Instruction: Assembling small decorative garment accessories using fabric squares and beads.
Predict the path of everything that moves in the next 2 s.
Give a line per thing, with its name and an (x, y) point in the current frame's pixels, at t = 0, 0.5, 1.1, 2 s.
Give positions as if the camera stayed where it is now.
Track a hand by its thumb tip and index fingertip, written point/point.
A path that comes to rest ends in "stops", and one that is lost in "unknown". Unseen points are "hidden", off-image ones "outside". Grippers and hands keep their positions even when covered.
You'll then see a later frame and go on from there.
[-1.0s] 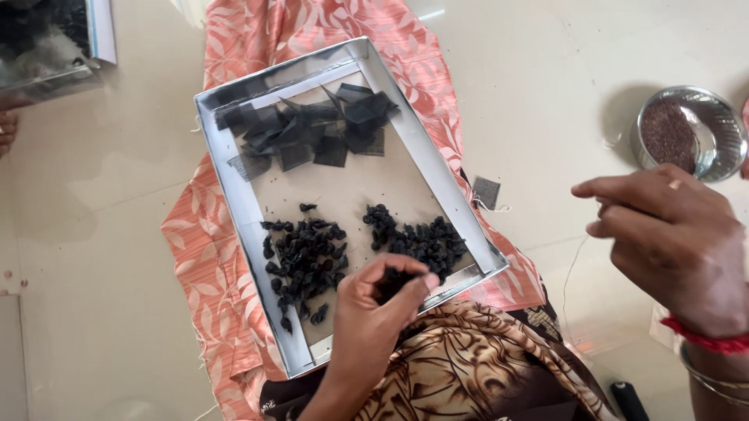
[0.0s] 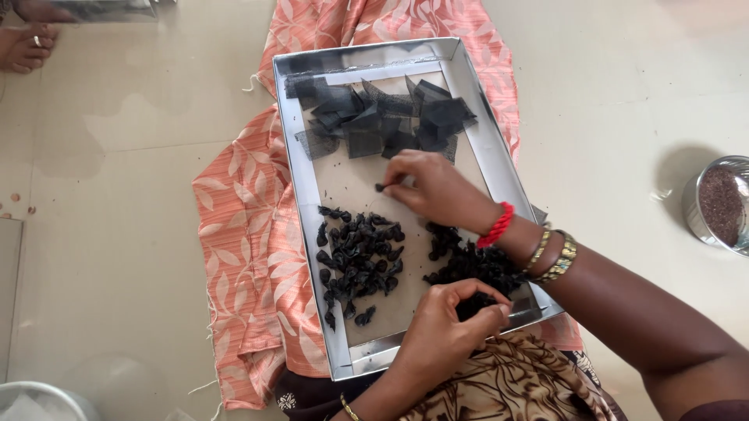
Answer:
small black fabric bud: (382, 187) (541, 279) (576, 285) hidden
strung bunch of black fabric buds: (474, 305) (476, 280) (493, 284) (478, 281)
left hand: (505, 311)/(506, 313) (508, 275)/(514, 276) (529, 282)/(529, 275) (513, 288)/(509, 279)
right hand: (387, 192)/(390, 184) (541, 296)/(525, 286) (554, 292)/(569, 266) (565, 290)/(544, 309)

